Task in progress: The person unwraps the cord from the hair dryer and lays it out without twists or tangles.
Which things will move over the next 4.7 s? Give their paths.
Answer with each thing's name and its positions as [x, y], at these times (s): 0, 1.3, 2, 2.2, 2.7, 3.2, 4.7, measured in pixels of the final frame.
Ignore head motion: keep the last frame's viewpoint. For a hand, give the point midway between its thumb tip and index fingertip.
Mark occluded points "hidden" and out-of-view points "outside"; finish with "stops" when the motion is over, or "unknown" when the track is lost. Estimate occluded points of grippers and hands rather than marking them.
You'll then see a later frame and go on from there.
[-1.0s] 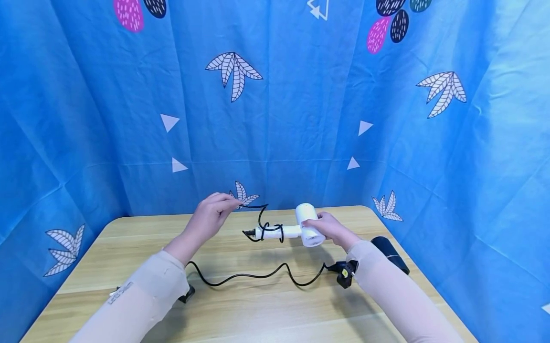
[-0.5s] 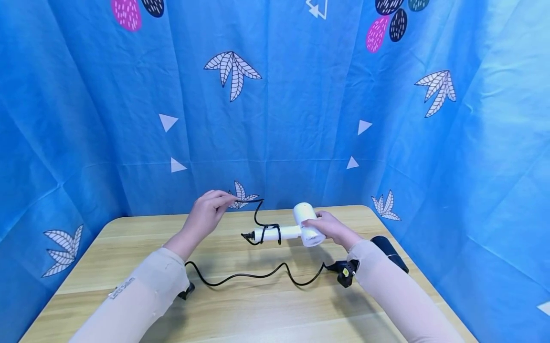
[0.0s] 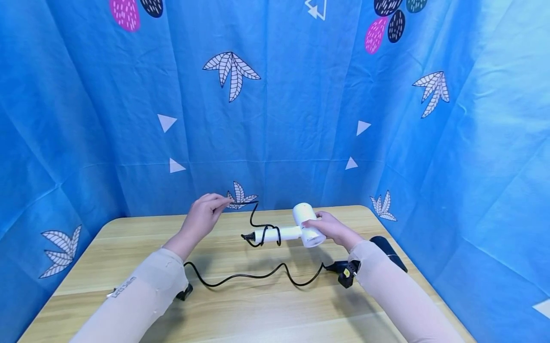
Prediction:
black power cord of the white hair dryer: [252, 220] [252, 227] [252, 237] [251, 238] [247, 240] [242, 235] [239, 211]
left hand: [226, 204] [220, 218] [217, 227] [216, 228] [216, 229] [214, 223] [209, 186]

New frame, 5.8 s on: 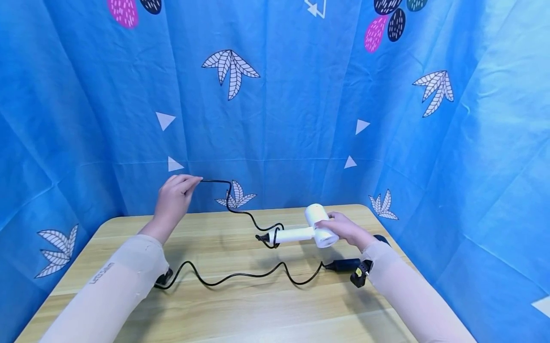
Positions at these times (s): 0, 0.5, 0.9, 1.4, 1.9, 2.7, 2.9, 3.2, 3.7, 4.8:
black power cord of the white hair dryer: [234, 211] [231, 217] [227, 225] [223, 235] [219, 243] stops
left hand: [196, 181] [191, 191] [190, 200] [185, 212] [179, 221] [175, 230] [175, 231] [175, 233] [174, 240] [170, 249]

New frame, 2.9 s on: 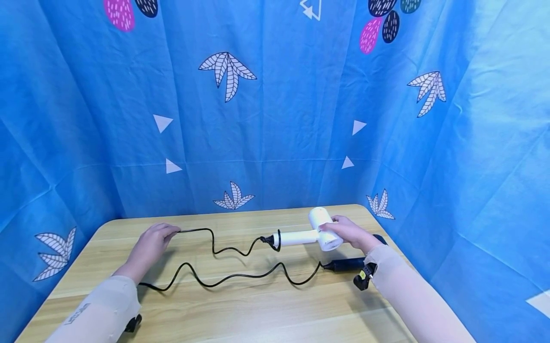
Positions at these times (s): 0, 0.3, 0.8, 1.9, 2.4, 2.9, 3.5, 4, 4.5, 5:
left hand: [174, 233] [174, 235] [172, 241] [168, 250] [169, 248] [177, 240] [194, 235] [213, 236] [226, 238] [240, 239]

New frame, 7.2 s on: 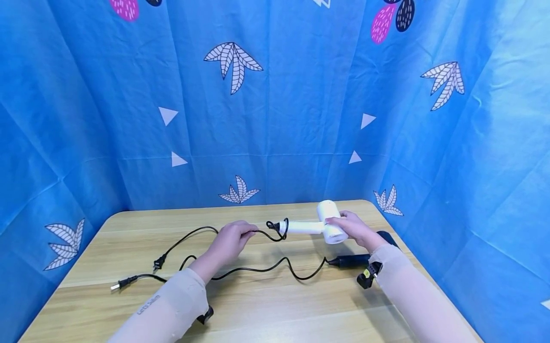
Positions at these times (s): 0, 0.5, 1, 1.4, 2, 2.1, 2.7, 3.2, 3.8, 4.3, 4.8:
white hair dryer: [322, 226] [322, 226] [322, 227] [322, 227] [321, 227] [321, 226] [325, 223] [330, 223] [338, 223] [341, 224] [346, 224]
black power cord of the white hair dryer: [216, 231] [205, 233] [250, 207] [248, 207] [248, 218] [249, 220] [244, 234] [223, 235] [211, 237] [207, 239] [208, 234]
left hand: [253, 232] [250, 220] [246, 208] [244, 207] [244, 218] [245, 221] [238, 233] [217, 235] [199, 234] [189, 231] [186, 230]
right hand: [327, 219] [326, 220] [327, 220] [327, 220] [326, 219] [326, 218] [330, 217] [336, 216] [342, 216] [346, 219] [349, 220]

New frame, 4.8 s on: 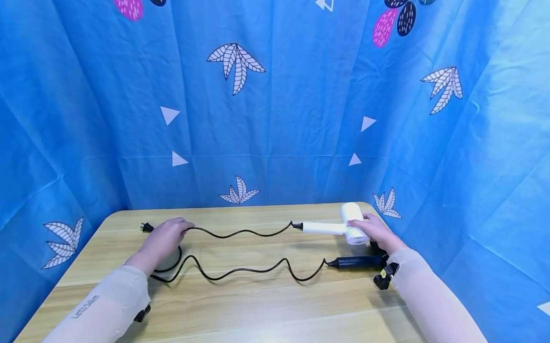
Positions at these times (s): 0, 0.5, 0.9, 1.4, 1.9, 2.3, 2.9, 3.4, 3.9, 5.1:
black power cord of the white hair dryer: [211, 233] [211, 240] [211, 243] [211, 247] [210, 248] [210, 247] [204, 241] [201, 241] [202, 247] [203, 254]
left hand: [186, 230] [179, 241] [175, 250] [168, 255] [157, 255] [146, 255] [135, 243] [129, 233] [131, 237] [137, 255]
right hand: [348, 221] [350, 222] [350, 222] [352, 223] [353, 224] [353, 225] [354, 225] [354, 226] [352, 226] [348, 233]

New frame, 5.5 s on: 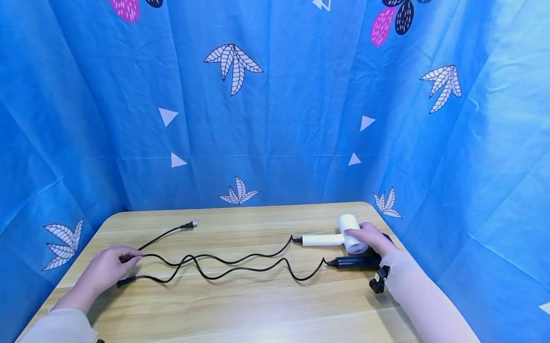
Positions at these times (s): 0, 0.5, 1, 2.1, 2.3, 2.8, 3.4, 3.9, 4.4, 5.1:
left hand: [136, 259] [136, 262] [136, 257] [137, 254] [138, 251] [149, 243] [177, 235] [196, 232] [214, 227] [231, 221]
right hand: [348, 232] [348, 232] [347, 231] [351, 225] [351, 223] [346, 221] [334, 220] [329, 219] [319, 217] [303, 215]

